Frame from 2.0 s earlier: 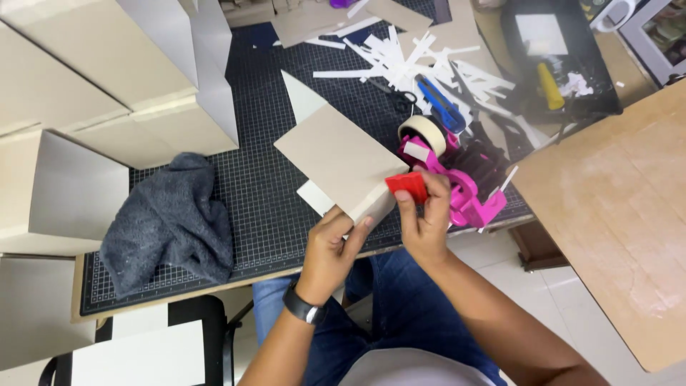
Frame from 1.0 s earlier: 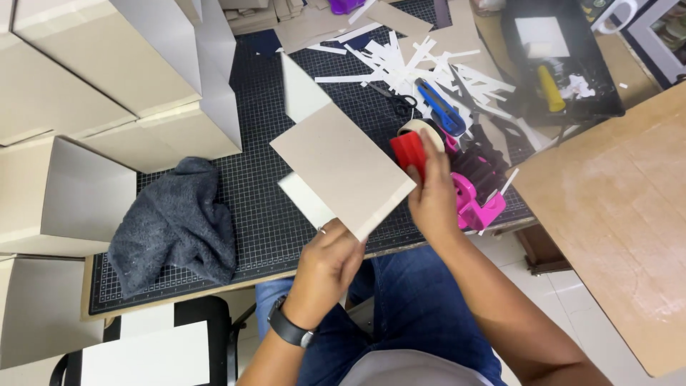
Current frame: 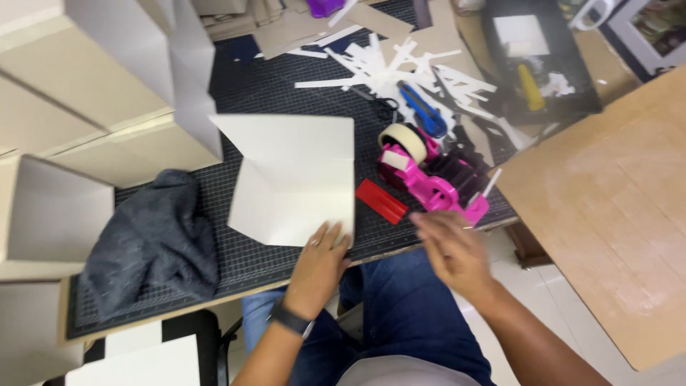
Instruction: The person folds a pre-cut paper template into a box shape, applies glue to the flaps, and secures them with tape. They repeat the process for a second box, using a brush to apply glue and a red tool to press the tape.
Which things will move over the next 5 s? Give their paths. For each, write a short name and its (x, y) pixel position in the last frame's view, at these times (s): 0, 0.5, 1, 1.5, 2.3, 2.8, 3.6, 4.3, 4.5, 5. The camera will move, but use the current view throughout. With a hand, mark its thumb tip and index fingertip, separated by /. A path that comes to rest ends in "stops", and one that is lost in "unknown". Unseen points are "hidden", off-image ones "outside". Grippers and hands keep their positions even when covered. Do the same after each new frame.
beige and white cardboard box: (294, 180) (316, 184) (305, 194) (304, 189) (294, 188) stops
thin brown glue brush: (544, 124) (544, 124) (616, 87) (603, 84) (419, 157) (397, 153) (403, 146) (410, 149) (426, 153) (421, 162)
left hand: (350, 261)/(352, 236) (305, 155)/(319, 93) (283, 139)/(284, 118) (297, 127)/(288, 112) (295, 119)/(281, 113) (294, 117)/(281, 111) stops
right hand: (421, 235)/(413, 219) (522, 147)/(536, 123) (610, 87)/(596, 89) (595, 83)/(593, 87) (427, 154)/(405, 154) (407, 148)/(389, 152) (414, 140)/(396, 145) (423, 142)/(401, 153) (449, 148)/(424, 156) (431, 158)/(408, 168)

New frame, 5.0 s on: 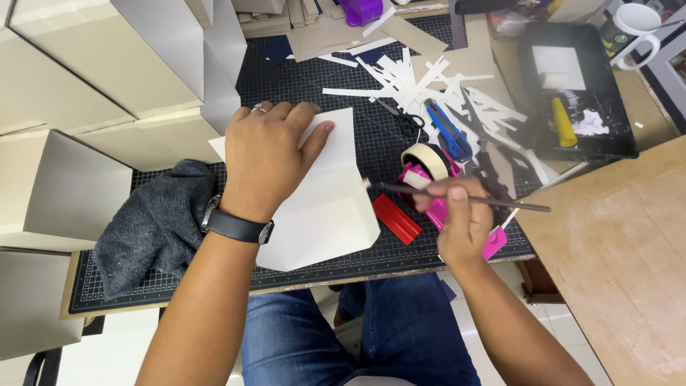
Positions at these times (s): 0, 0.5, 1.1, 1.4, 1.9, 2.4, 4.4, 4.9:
beige and white cardboard box: (314, 193) (315, 193) (315, 192) (315, 192) (315, 193) (314, 192) (308, 196) (298, 201)
thin brown glue brush: (458, 197) (488, 225) (473, 220) (477, 216) (461, 216) (489, 227) hidden hidden
left hand: (325, 124)/(314, 115) (326, 123)/(315, 116) (324, 124)/(315, 116) (325, 124)/(313, 114) (324, 124)/(314, 115) (324, 123)/(313, 114) (321, 132)/(311, 118) (314, 147)/(305, 121)
right hand: (459, 187)/(433, 193) (492, 216)/(465, 226) (475, 212)/(448, 218) (485, 209)/(457, 211) (463, 206)/(436, 209) (491, 218)/(461, 226) unknown

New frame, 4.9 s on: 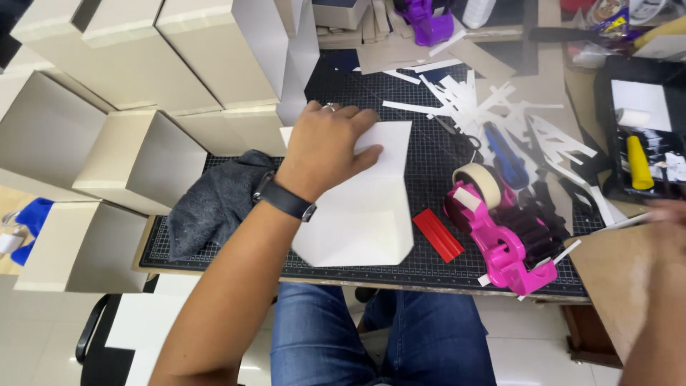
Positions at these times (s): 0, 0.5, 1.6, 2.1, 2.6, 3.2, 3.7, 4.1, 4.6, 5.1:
beige and white cardboard box: (354, 196) (337, 201) (334, 194) (340, 192) (341, 190) (350, 202) (345, 205) (337, 205) stops
left hand: (377, 149)/(372, 124) (347, 151)/(360, 106) (358, 246)/(387, 233) (256, 253)/(257, 233) (257, 250)/(250, 249) (361, 171)/(389, 111) (354, 212)/(379, 185) (351, 227)/(376, 198) (365, 245)/(383, 211) (365, 244)/(383, 212)
right hand: (666, 207)/(666, 198) (377, 267)/(386, 178) (373, 267)/(393, 186) (376, 261)/(396, 184) (374, 267)/(401, 180) (374, 262)/(401, 193) (375, 261)/(402, 193) (373, 262)/(402, 196) (373, 262)/(397, 200) (372, 262)/(397, 199)

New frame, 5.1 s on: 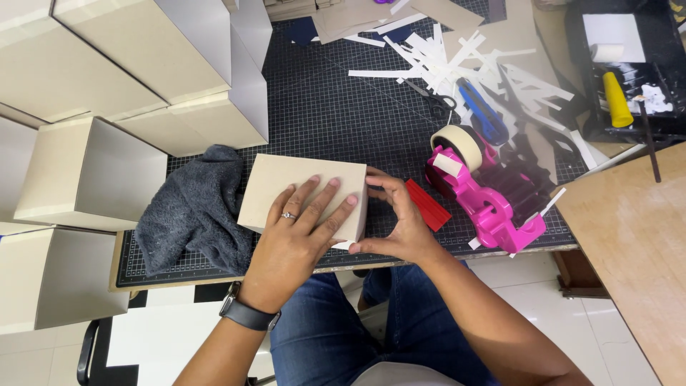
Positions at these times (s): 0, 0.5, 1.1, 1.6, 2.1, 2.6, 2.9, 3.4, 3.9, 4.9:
left hand: (341, 235)/(355, 198) (354, 247)/(354, 200) (355, 247)/(354, 201) (355, 246)/(355, 201) (352, 245)/(353, 200) (352, 244)/(353, 200) (352, 244)/(353, 200) (351, 245)/(353, 201) (355, 246)/(357, 201) (350, 248)/(351, 202)
right hand: (352, 251)/(369, 181) (352, 253)/(369, 184) (493, 344)/(603, 237) (365, 258)/(391, 169) (351, 250)/(364, 210) (351, 249)/(362, 212) (352, 249)/(363, 212) (351, 249)/(361, 212) (349, 250)/(363, 212) (349, 252)/(364, 205)

